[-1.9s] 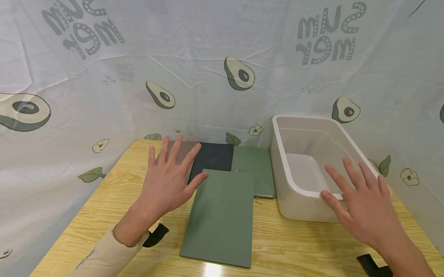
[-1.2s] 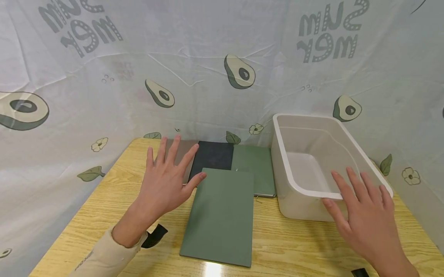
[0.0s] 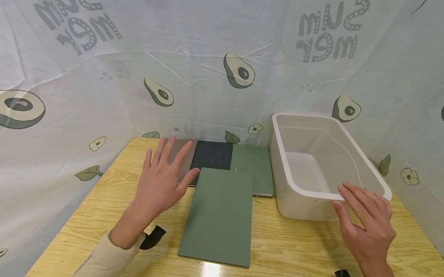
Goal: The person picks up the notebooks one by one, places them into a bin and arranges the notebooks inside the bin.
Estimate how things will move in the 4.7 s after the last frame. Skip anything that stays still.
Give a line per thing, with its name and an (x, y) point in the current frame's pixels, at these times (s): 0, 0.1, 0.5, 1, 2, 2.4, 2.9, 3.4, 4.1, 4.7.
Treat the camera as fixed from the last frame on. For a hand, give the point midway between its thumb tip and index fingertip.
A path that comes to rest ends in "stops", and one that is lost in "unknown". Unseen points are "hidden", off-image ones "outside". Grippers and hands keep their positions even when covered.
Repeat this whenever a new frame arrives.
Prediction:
left hand: (189, 158) (188, 156) (184, 154) (177, 166) (172, 162) (129, 145) (114, 150) (121, 152) (145, 161) (146, 162)

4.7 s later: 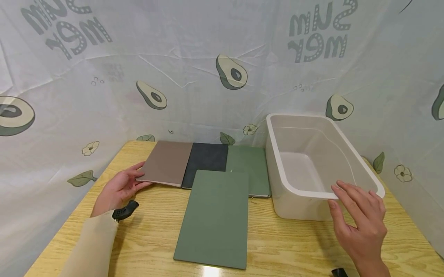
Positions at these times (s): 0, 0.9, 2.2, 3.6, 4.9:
brown notebook: (167, 162) (161, 141) (165, 97) (181, 92) (230, 100)
left hand: (140, 166) (132, 146) (130, 101) (149, 95) (198, 102)

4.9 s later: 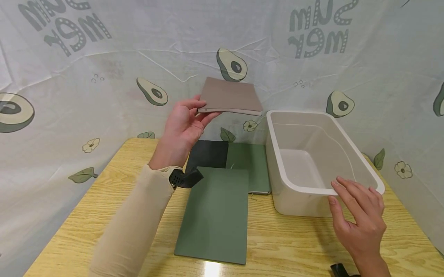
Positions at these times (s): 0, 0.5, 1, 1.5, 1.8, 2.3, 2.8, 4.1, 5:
brown notebook: (230, 96) (258, 107) (276, 121) (288, 132) (295, 137) (310, 140) (321, 143) (313, 169) (304, 174)
left hand: (198, 98) (226, 106) (247, 119) (260, 127) (271, 131) (286, 135) (295, 136) (300, 150) (298, 119)

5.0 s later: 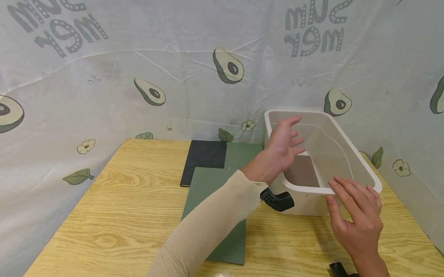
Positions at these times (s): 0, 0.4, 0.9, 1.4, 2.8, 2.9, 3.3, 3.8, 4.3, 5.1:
left hand: (295, 117) (299, 122) (301, 140) (279, 139) (219, 147) (214, 148) (190, 145) (175, 144) (173, 146) (145, 146)

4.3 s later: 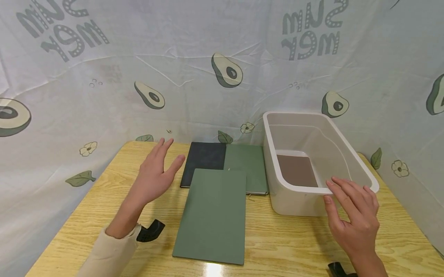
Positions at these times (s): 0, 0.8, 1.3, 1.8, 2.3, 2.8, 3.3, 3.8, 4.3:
left hand: (173, 148) (145, 147) (138, 154) (146, 169) (152, 177) (156, 179) (162, 183) (180, 194) (185, 200)

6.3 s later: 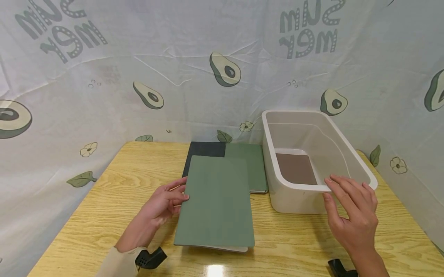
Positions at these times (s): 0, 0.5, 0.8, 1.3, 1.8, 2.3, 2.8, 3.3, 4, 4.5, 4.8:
large green notebook: (216, 200) (216, 175) (216, 160) (215, 138) (217, 128) (219, 116) (223, 111) (228, 108) (259, 110) (279, 113) (284, 117)
left hand: (183, 186) (180, 165) (178, 151) (175, 131) (177, 119) (178, 107) (181, 104) (186, 103) (218, 104) (237, 108) (244, 110)

